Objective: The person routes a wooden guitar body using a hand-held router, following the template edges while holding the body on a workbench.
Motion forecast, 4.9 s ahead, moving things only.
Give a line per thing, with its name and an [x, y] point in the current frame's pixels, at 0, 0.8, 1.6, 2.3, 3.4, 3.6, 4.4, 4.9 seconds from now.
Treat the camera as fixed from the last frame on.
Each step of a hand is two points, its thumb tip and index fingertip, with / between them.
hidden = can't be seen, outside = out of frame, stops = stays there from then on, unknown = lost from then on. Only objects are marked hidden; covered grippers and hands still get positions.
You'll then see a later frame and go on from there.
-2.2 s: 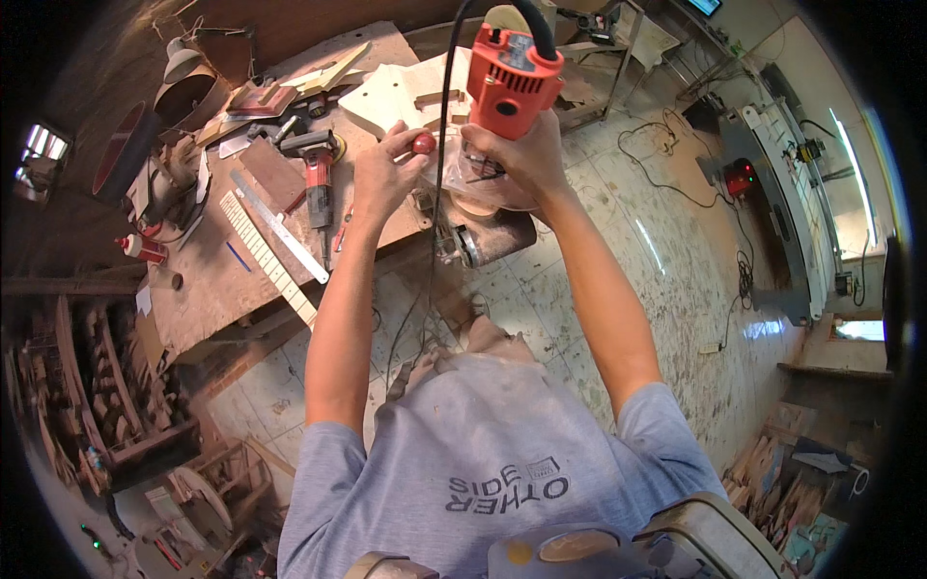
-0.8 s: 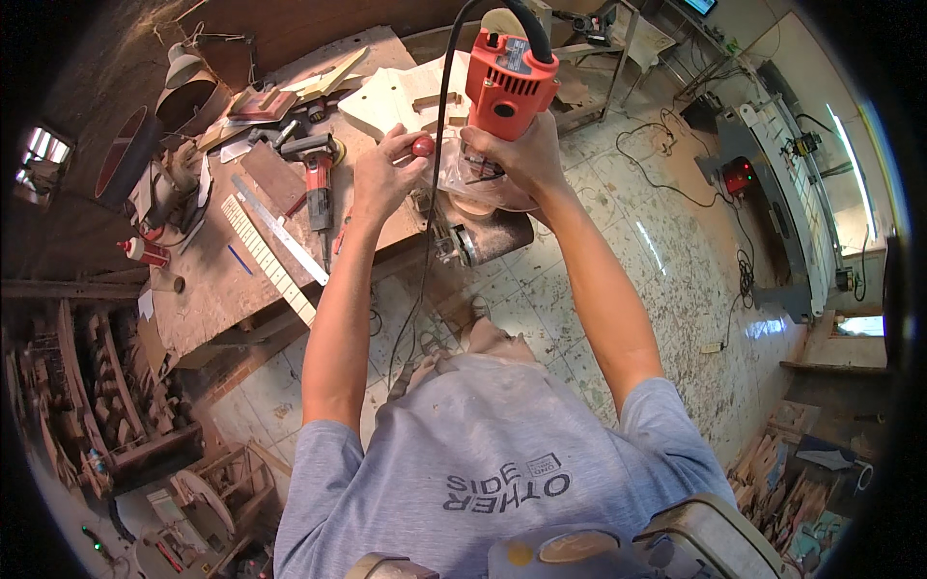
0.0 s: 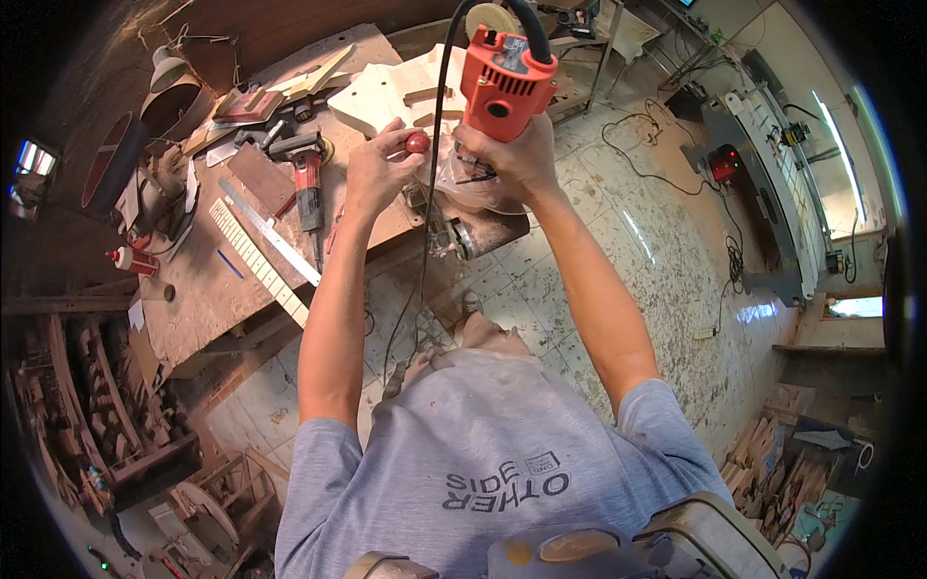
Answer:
orange hand-held router with clear base and red knobs: [497, 109] [480, 109] [486, 121] [481, 115] [475, 101] [496, 114] [517, 135] [528, 143]
left hand: [420, 158]/[418, 131] [414, 156]/[411, 133] [418, 158]/[415, 135] [411, 160]/[409, 136] [407, 155]/[403, 132] [414, 163]/[413, 137] [427, 170]/[433, 142] [430, 175]/[437, 148]
right hand: [457, 132]/[472, 119] [445, 134]/[463, 113] [446, 143]/[466, 122] [445, 136]/[463, 121] [441, 127]/[458, 112] [454, 137]/[472, 123] [470, 150]/[489, 137] [474, 159]/[496, 143]

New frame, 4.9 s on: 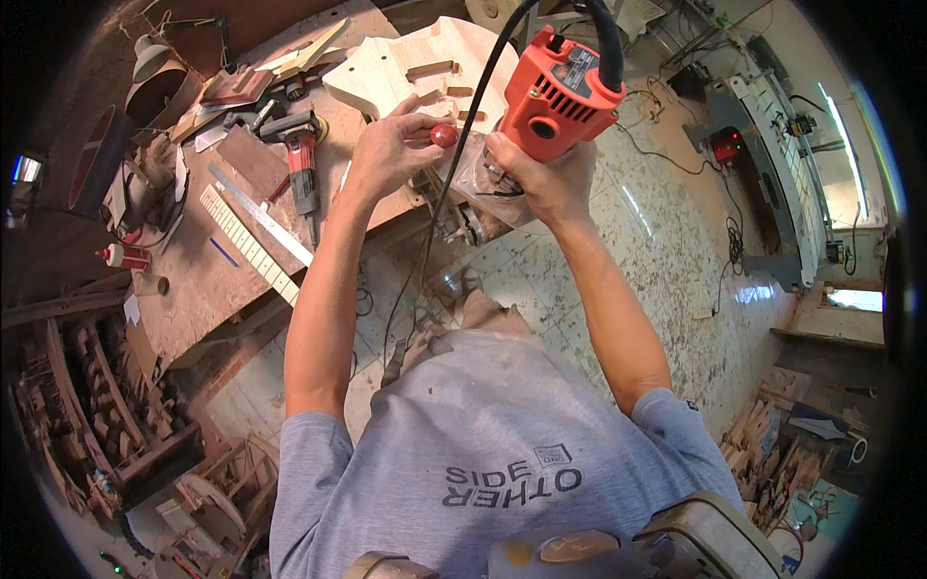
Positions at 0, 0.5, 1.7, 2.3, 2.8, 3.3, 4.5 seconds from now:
orange hand-held router with clear base and red knobs: [542, 123] [549, 122] [553, 120] [539, 99] [521, 73] [527, 96] [532, 113]
left hand: [434, 155]/[440, 126] [437, 152]/[441, 125] [441, 149]/[446, 126] [437, 136]/[435, 107] [424, 128]/[424, 103] [425, 151]/[424, 124] [426, 162]/[430, 129]
right hand: [488, 142]/[509, 124] [493, 142]/[512, 123] [497, 142]/[516, 123] [488, 118]/[504, 102] [473, 100]/[489, 79] [481, 128]/[493, 109] [486, 142]/[500, 118]

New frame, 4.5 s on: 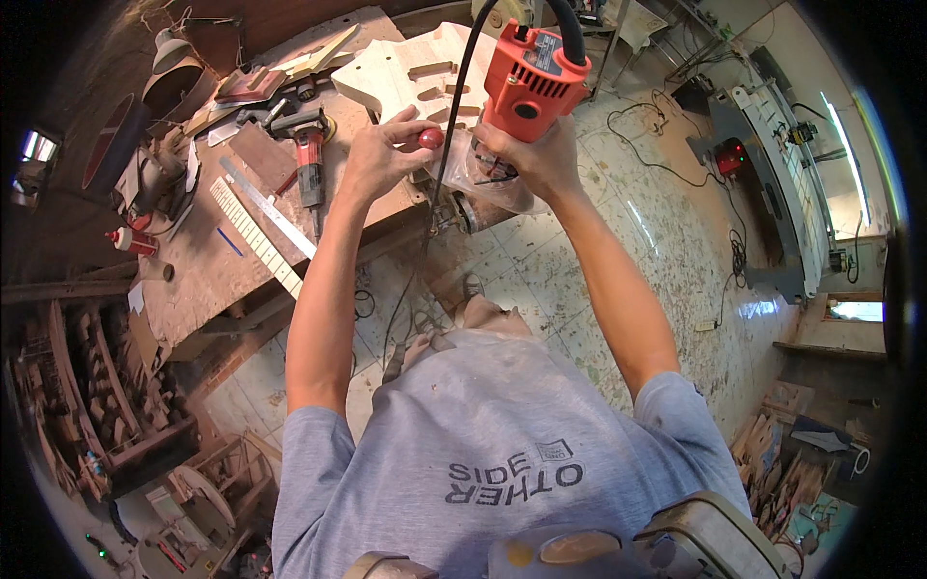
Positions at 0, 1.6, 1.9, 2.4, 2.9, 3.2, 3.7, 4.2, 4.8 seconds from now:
orange hand-held router with clear base and red knobs: [524, 107] [503, 103] [499, 104] [472, 82] [484, 98] [477, 80] [490, 100] [461, 84] [465, 87]
left hand: [426, 154]/[430, 125] [415, 149]/[420, 121] [418, 149]/[423, 120] [404, 139]/[409, 118] [408, 144]/[415, 118] [404, 135]/[407, 117] [410, 149]/[415, 120] [401, 134]/[404, 112] [398, 136]/[403, 112]
right hand: [478, 129]/[492, 109] [459, 125]/[477, 109] [460, 128]/[477, 112] [439, 107]/[460, 85] [444, 127]/[468, 97] [437, 108]/[456, 92] [447, 124]/[466, 106] [421, 114]/[456, 73] [428, 113]/[453, 86]

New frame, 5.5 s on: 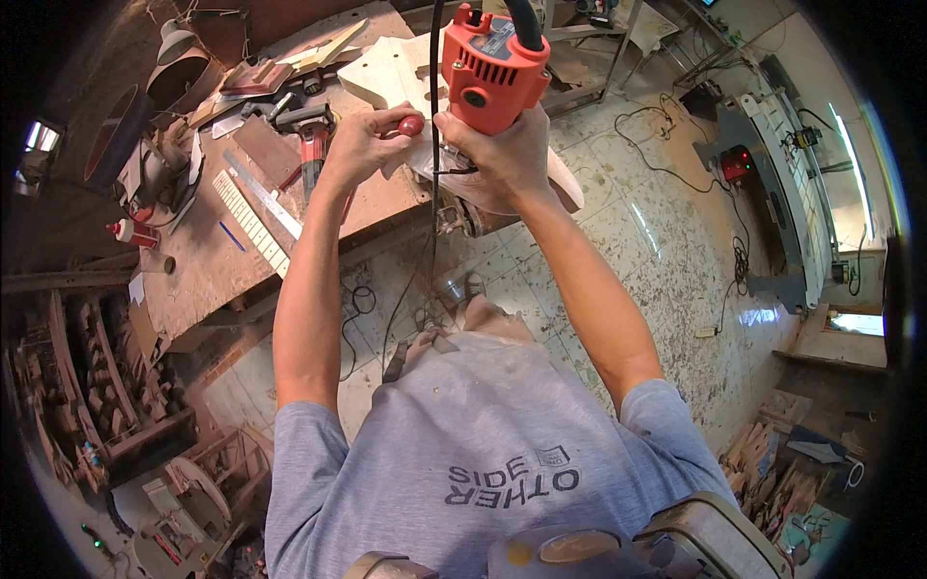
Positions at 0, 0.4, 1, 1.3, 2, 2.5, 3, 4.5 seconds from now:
orange hand-held router with clear base and red knobs: [477, 97] [458, 86] [482, 95] [474, 89] [510, 103] [478, 97] [503, 99] [429, 99]
left hand: [408, 139]/[415, 114] [400, 133]/[405, 110] [408, 137]/[416, 113] [408, 132]/[411, 109] [421, 145]/[427, 117] [409, 138]/[415, 112] [418, 140]/[423, 114] [403, 184]/[383, 171]
right hand: [437, 123]/[469, 88] [420, 116]/[458, 77] [435, 124]/[464, 93] [427, 119]/[457, 87] [456, 122]/[474, 114] [436, 121]/[456, 108] [454, 122]/[473, 107] [504, 137]/[487, 119]

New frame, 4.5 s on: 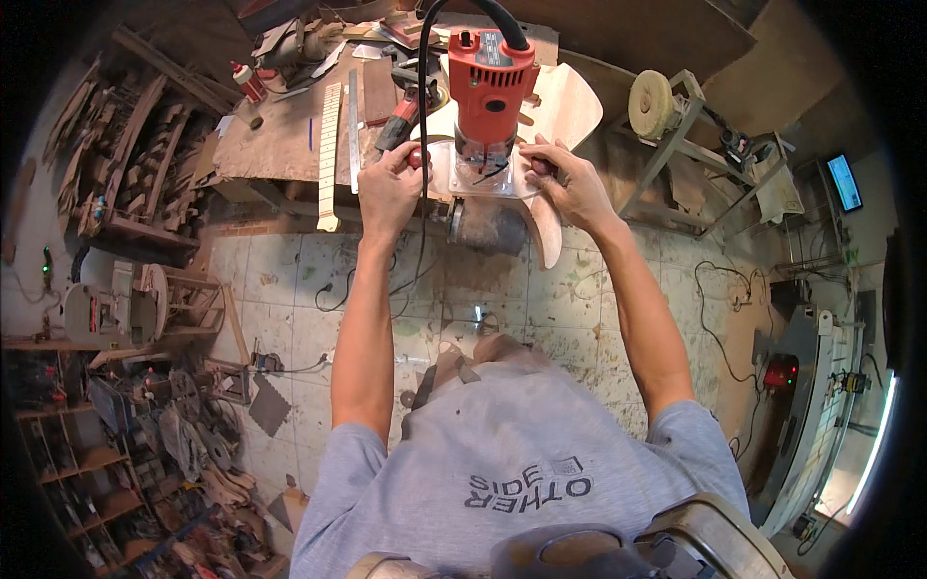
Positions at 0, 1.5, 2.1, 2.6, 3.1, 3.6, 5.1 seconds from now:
orange hand-held router with clear base and red knobs: [487, 110] [428, 131] [450, 136] [444, 136] [442, 121] [447, 126] [454, 127]
left hand: [426, 164]/[420, 146] [411, 208]/[394, 192] [430, 224]/[411, 215] [426, 226]/[409, 216] [418, 208]/[400, 197] [422, 220]/[398, 206] [429, 218]/[409, 205]
right hand: [534, 177]/[526, 153] [503, 169]/[493, 148] [515, 166]/[495, 152] stops

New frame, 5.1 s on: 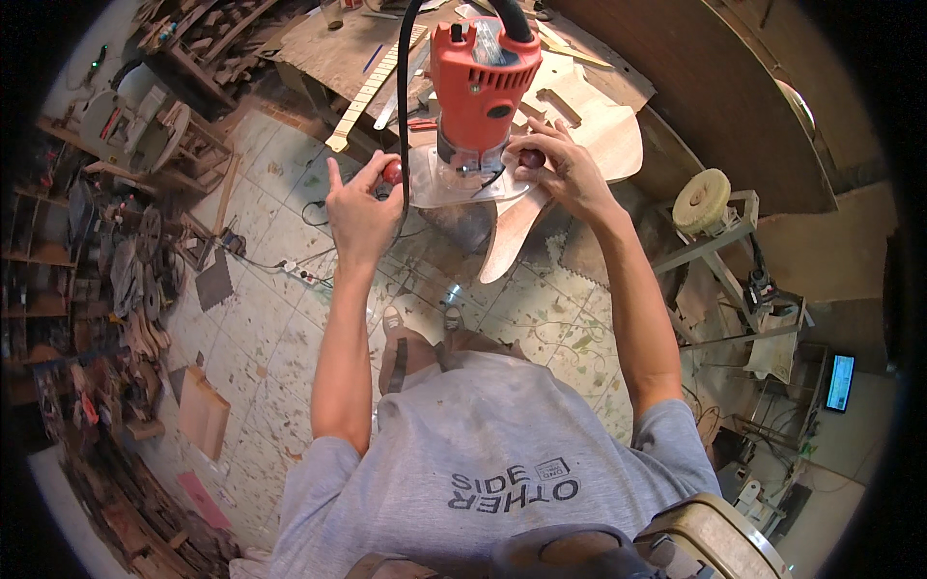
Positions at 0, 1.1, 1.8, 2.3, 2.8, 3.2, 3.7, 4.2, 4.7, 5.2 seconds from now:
orange hand-held router with clear base and red knobs: [479, 107] [509, 85] [508, 76] [509, 77] [513, 76] [518, 72] [523, 69] [527, 70] [517, 73] [513, 75]
left hand: [408, 180]/[397, 159] [428, 142]/[417, 126] [428, 134]/[416, 119] [428, 136]/[413, 123] [427, 135]/[417, 122] [427, 131]/[423, 117] [435, 124]/[432, 111] [439, 125]/[432, 111] [432, 131]/[421, 116] [427, 137]/[417, 122]
right hand: [517, 177]/[512, 152] [533, 165]/[530, 141] [529, 162]/[529, 138] [529, 162]/[528, 135] [530, 159]/[528, 132] [533, 155]/[530, 127] [540, 153]/[536, 124] [541, 153]/[540, 127] [536, 149]/[532, 127] [529, 152]/[526, 131]

